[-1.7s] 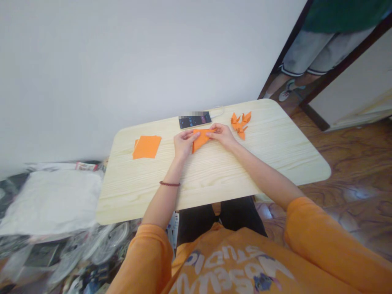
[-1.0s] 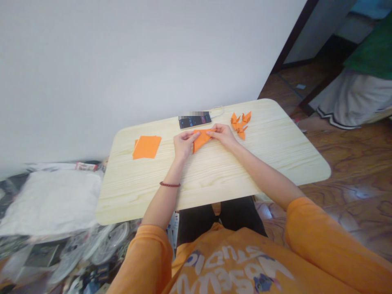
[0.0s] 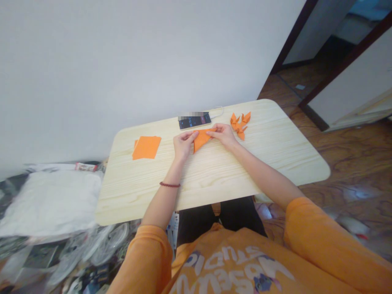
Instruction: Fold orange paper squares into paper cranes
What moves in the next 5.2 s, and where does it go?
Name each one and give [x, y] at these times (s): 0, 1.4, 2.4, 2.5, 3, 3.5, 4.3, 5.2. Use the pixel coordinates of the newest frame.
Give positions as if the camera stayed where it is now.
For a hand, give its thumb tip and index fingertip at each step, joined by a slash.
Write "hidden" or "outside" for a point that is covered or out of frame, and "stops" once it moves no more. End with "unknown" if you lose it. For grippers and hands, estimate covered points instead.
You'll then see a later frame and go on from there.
orange paper square: [201, 138] [199, 134] [199, 134] [202, 135] [202, 136] [203, 136] [201, 134] [200, 130]
left hand: [199, 132]/[196, 132] [192, 128]/[192, 130] [193, 130]/[192, 132] [196, 130]/[195, 132] [197, 131]/[196, 132] [197, 132]/[195, 133] [194, 130]/[194, 131] [191, 129]/[191, 131]
right hand: [205, 133]/[212, 132] [202, 139]/[206, 129] [202, 133]/[204, 134] [203, 134]/[205, 131] [210, 126]/[212, 127] [215, 125]/[216, 126] [206, 124]/[207, 136] [197, 135]/[203, 142]

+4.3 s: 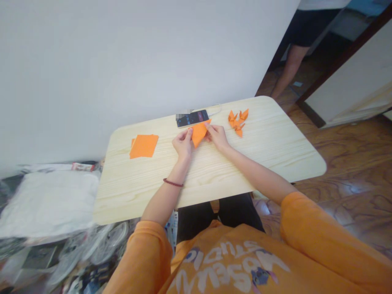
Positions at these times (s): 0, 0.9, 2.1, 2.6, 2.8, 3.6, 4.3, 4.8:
orange paper square: [199, 131] [197, 128] [193, 124] [189, 124] [188, 123] [199, 136] [188, 132] [193, 132]
left hand: [192, 128]/[191, 129] [189, 126]/[189, 129] [185, 127]/[185, 129] [182, 127]/[182, 129] [181, 128]/[181, 129] [200, 129]/[197, 130] [185, 126]/[183, 129] [193, 127]/[190, 129]
right hand: [203, 122]/[205, 134] [194, 133]/[200, 140] [195, 133]/[202, 141] [195, 133]/[203, 142] [195, 134]/[203, 143] [202, 133]/[204, 136] [205, 132]/[206, 136] [201, 130]/[203, 131]

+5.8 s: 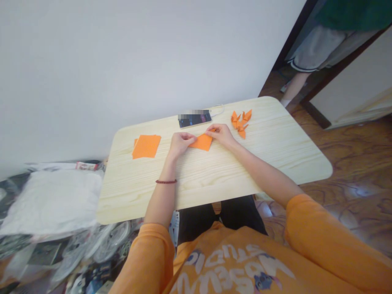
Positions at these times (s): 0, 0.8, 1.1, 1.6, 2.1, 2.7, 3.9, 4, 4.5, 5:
orange paper square: [203, 141] [204, 134] [204, 134] [204, 133] [203, 135] [200, 133] [198, 130] [198, 129] [199, 129] [199, 125]
left hand: [196, 138]/[196, 139] [190, 137]/[187, 127] [197, 138]/[194, 127] [197, 138]/[194, 129] [196, 141]/[195, 130] [194, 132]/[192, 130] [194, 131]/[183, 122] [191, 130]/[181, 122] [189, 136]/[192, 127] [193, 133]/[193, 130]
right hand: [205, 133]/[207, 133] [210, 127]/[212, 126] [208, 128]/[211, 127] [208, 128]/[210, 127] [208, 128]/[210, 128] [209, 123]/[206, 127] [206, 130]/[215, 127] [207, 130]/[214, 127] [209, 132]/[205, 128] [207, 130]/[206, 127]

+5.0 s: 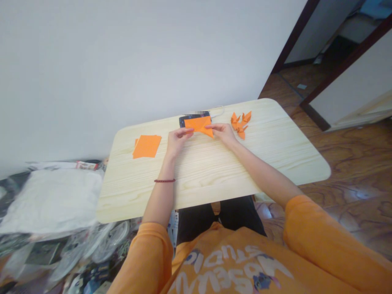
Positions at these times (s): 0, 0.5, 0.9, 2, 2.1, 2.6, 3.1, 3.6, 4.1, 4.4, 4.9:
orange paper square: [199, 126] [199, 128] [200, 134] [199, 127] [198, 127] [201, 131] stops
left hand: [193, 134]/[193, 130] [195, 137]/[198, 134] [198, 140]/[201, 138] [194, 136]/[196, 135] [195, 138]/[198, 135] [196, 137]/[201, 136] [200, 137]/[195, 121] [203, 136]/[197, 120] [202, 136]/[200, 128] [203, 134]/[199, 126] [202, 133]/[200, 131]
right hand: [207, 130]/[206, 127] [205, 133]/[205, 130] [205, 134]/[206, 132] [206, 132]/[206, 131] [206, 132]/[206, 131] [207, 136]/[203, 135] [205, 135]/[204, 131] stops

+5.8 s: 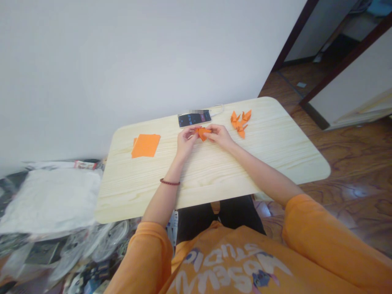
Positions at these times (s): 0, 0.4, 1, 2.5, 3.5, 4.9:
right hand: [201, 134]/[204, 133] [202, 134]/[203, 133] [204, 130]/[206, 129] [205, 132]/[207, 128] [205, 134]/[209, 130] [206, 126]/[208, 129]

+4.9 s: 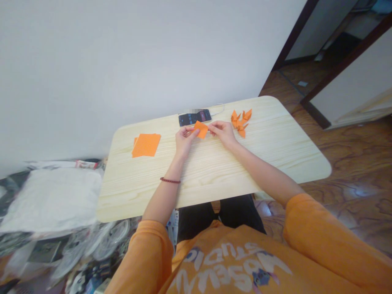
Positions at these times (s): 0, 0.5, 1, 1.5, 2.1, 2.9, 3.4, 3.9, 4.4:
orange paper square: [201, 129] [204, 133] [204, 134] [204, 135] [203, 138] [199, 138] [198, 137] [197, 134] [199, 126]
left hand: [200, 130]/[194, 131] [204, 132]/[197, 127] [203, 132]/[201, 128] [204, 132]/[201, 130] [204, 131]/[201, 132] [200, 129]/[198, 130] [195, 127]/[194, 129] [198, 128]/[194, 126] [202, 131]/[190, 122]
right hand: [206, 125]/[208, 129] [205, 128]/[204, 126] [204, 129]/[205, 129] [205, 129]/[205, 129] [203, 130]/[205, 132] [202, 133]/[203, 133] [201, 133]/[204, 136] [201, 132]/[205, 135] [203, 131]/[206, 133]

